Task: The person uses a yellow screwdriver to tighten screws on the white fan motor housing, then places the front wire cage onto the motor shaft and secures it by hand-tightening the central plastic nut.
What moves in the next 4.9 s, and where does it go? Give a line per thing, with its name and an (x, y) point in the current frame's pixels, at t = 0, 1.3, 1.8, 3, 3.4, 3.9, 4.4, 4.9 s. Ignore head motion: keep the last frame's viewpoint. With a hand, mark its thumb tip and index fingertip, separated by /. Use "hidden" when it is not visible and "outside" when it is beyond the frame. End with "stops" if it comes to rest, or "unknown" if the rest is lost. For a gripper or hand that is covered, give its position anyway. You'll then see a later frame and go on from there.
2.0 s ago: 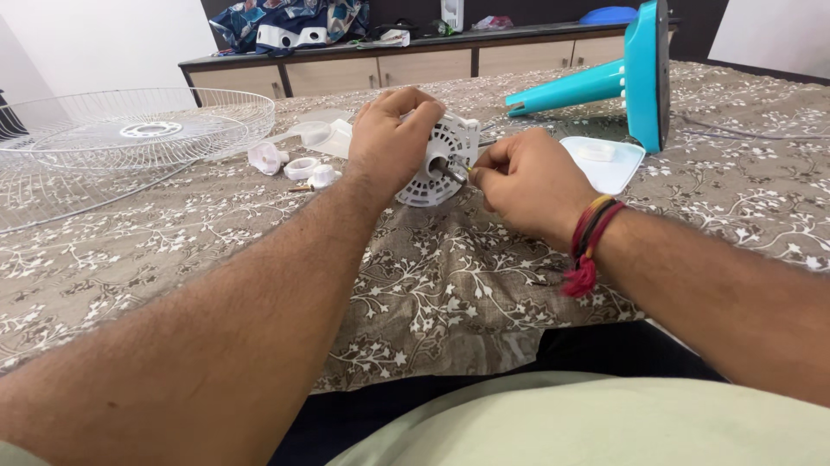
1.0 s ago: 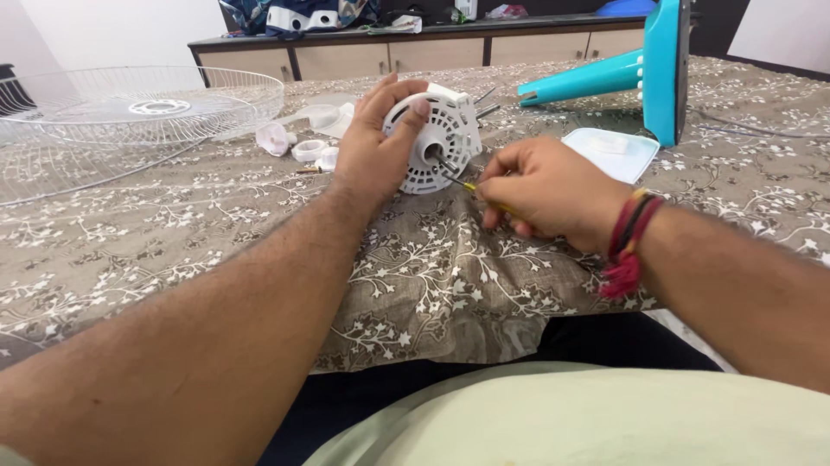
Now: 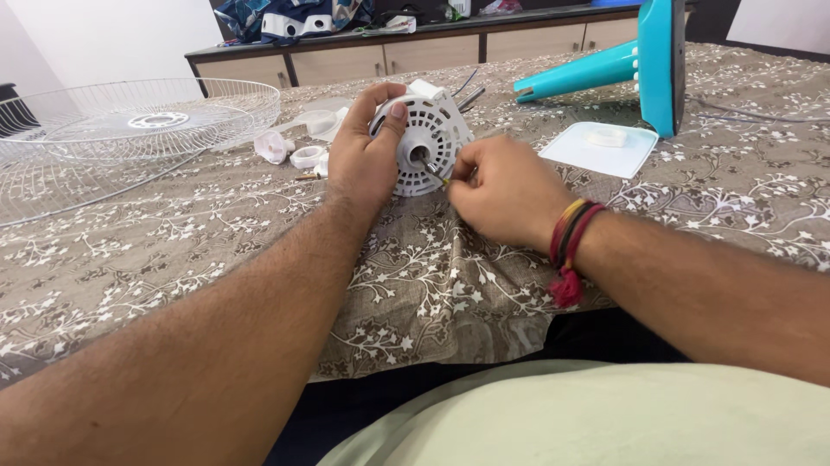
white fan motor housing: (423, 140) (414, 137) (385, 142) (381, 150) (377, 151) (398, 151) stops
yellow screwdriver: (447, 183) (441, 181) (429, 166) (450, 146) (440, 144) (454, 136) (449, 147) (451, 152)
left hand: (401, 106)/(407, 93) (385, 102)/(388, 98) (403, 164)/(318, 115) (339, 89)/(280, 100) (391, 85)/(361, 115) (402, 91)/(387, 95) (401, 93)/(383, 101) (397, 93)/(378, 105)
right hand: (458, 189)/(462, 192) (444, 178)/(444, 182) (437, 173)/(436, 173) (447, 151)/(457, 146) (438, 144)/(448, 140) (465, 138)/(470, 132) (450, 156)/(465, 160) (452, 141)/(458, 161)

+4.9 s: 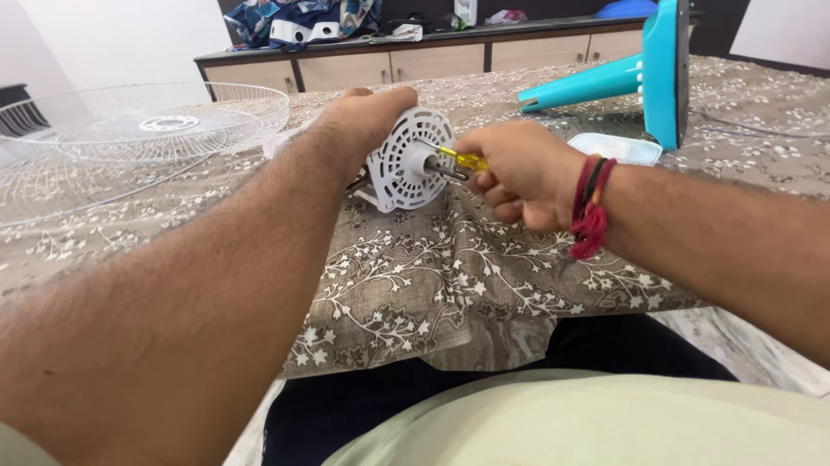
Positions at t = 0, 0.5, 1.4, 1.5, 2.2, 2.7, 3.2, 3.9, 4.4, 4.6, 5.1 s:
yellow screwdriver: (459, 157) (438, 141) (448, 140) (448, 139) (459, 143) (446, 146) (441, 150) (424, 152) (436, 149) (424, 151) (428, 150)
left hand: (409, 102)/(390, 112) (406, 100)/(369, 102) (403, 104)/(368, 104) (401, 101)/(365, 103) (399, 107)/(361, 103) (390, 109)/(349, 97) (384, 113)/(345, 97) stops
right hand: (460, 146)/(465, 164) (451, 131)/(456, 123) (460, 130)/(477, 135) (462, 134)/(475, 144) (466, 146)/(474, 153) (454, 145)/(466, 151) (435, 160)/(447, 149) (435, 154)/(445, 160) (432, 140)/(433, 153) (439, 159)/(436, 154) (428, 132)/(431, 151)

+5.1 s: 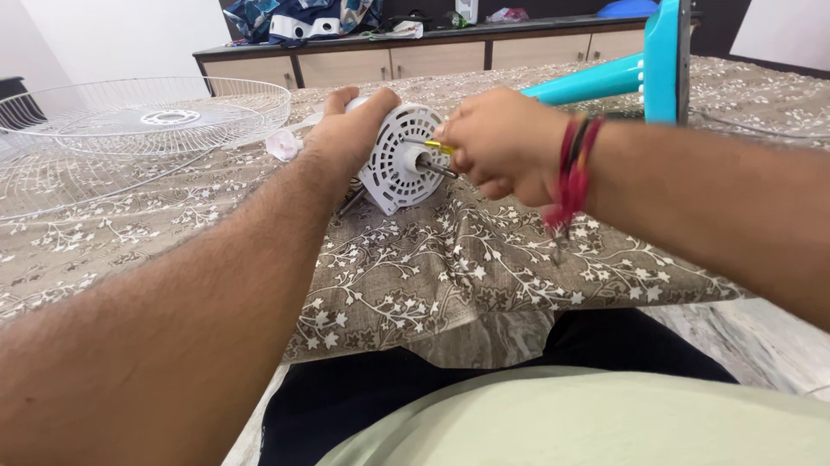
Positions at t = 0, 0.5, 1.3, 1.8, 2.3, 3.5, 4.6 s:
yellow screwdriver: (438, 145) (490, 173) (466, 136) (454, 152) (449, 157) (447, 163) (457, 164)
left hand: (391, 104)/(353, 92) (390, 96)/(335, 91) (404, 163)/(381, 97) (405, 150)/(386, 99) (413, 146)/(393, 103) (390, 140)/(381, 93) (402, 144)/(397, 96)
right hand: (439, 127)/(440, 146) (457, 148)/(462, 168) (451, 146)/(456, 156) (455, 162)/(450, 177) (451, 165)/(454, 183) (412, 151)/(417, 157) (422, 157)/(430, 160)

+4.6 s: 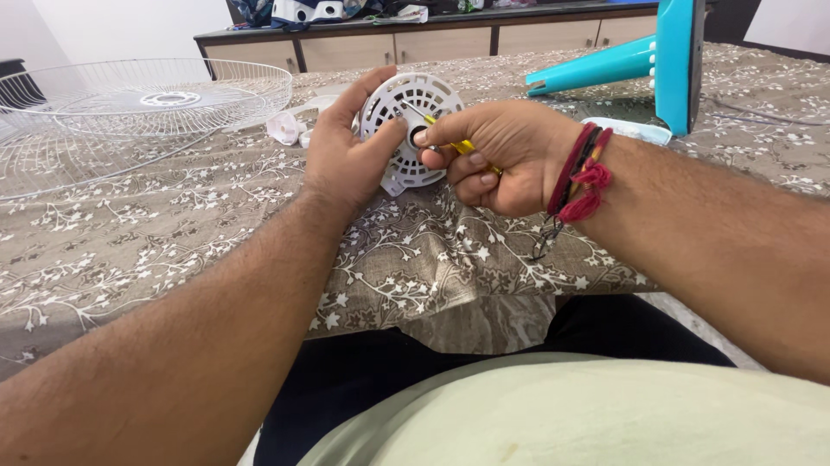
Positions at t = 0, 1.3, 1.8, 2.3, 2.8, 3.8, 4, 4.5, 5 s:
white fan motor housing: (409, 127) (411, 144) (408, 144) (410, 144) (412, 147) (419, 138) stops
yellow screwdriver: (459, 144) (430, 106) (424, 94) (429, 97) (424, 110) (445, 139) (450, 136) (442, 133) (443, 132)
left hand: (402, 124)/(397, 73) (390, 137)/(409, 78) (394, 138)/(411, 80) (395, 139)/(409, 81) (401, 128)/(414, 81) (410, 141)/(415, 76) (409, 138)/(413, 78) (410, 132)/(415, 77) (411, 136)/(418, 73)
right hand: (422, 136)/(431, 139) (414, 134)/(422, 115) (414, 121)/(421, 109) (418, 123)/(427, 108) (416, 124)/(426, 119) (455, 148)/(469, 148) (457, 146)/(470, 146) (451, 134)/(459, 132) (453, 135)/(466, 156)

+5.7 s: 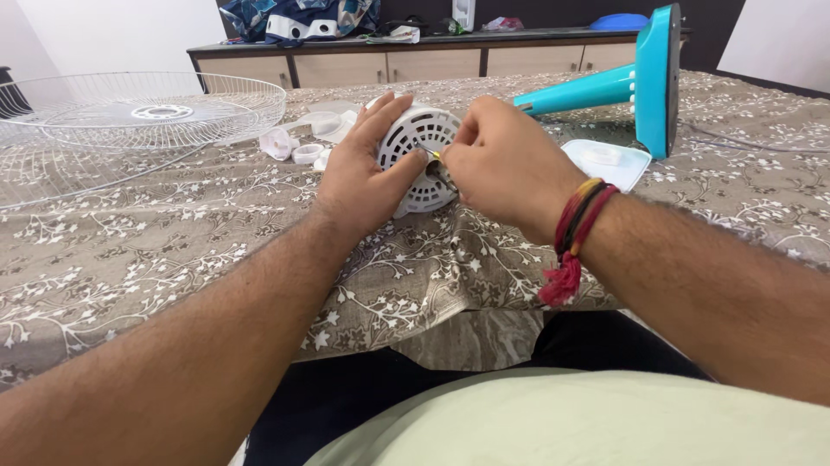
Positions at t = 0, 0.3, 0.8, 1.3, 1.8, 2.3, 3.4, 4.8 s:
white fan motor housing: (420, 157) (422, 158) (422, 157) (423, 158) (424, 154) (432, 152) (423, 154) (430, 124)
yellow screwdriver: (437, 154) (456, 152) (460, 160) (450, 154) (449, 152) (546, 153) (505, 153) (505, 153)
left hand: (422, 158)/(409, 96) (423, 158)/(407, 95) (412, 153)/(405, 99) (415, 150)/(409, 93) (410, 156)/(409, 98) (422, 149)/(414, 97) (398, 135)/(391, 101) (392, 121)/(404, 130)
right hand: (451, 158)/(464, 155) (460, 158)/(468, 158) (457, 170)/(475, 170) (463, 164)/(475, 168) (454, 152)/(464, 157) (552, 172)/(539, 156) (512, 136)/(515, 136) (453, 125)/(459, 141)

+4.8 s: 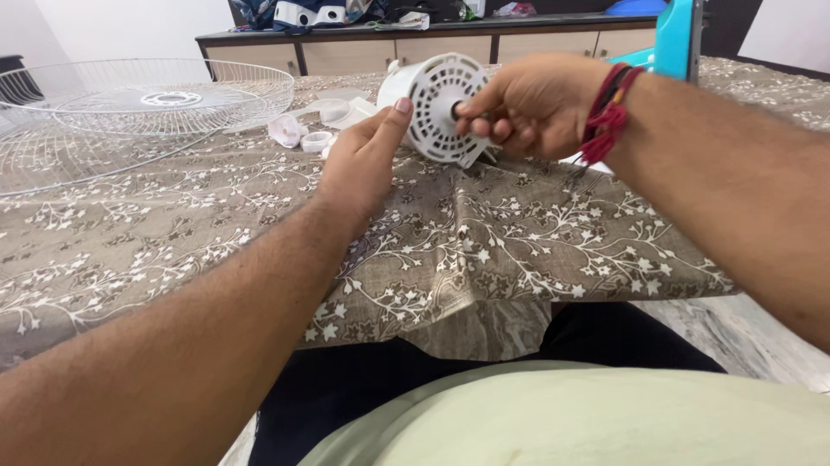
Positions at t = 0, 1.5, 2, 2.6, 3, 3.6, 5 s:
white fan motor housing: (438, 109) (410, 125) (397, 131) (399, 133) stops
left hand: (398, 106)/(411, 116) (378, 130)/(369, 92) (357, 122)/(349, 94) (366, 125)/(352, 90) (366, 130)/(353, 99) (381, 104)/(363, 92) (390, 131)/(361, 95)
right hand: (462, 110)/(467, 127) (459, 153)/(444, 149) (452, 153)/(447, 142) (453, 147)/(455, 134) (522, 117)/(522, 108) (583, 138)/(580, 125) (548, 146)/(536, 143)

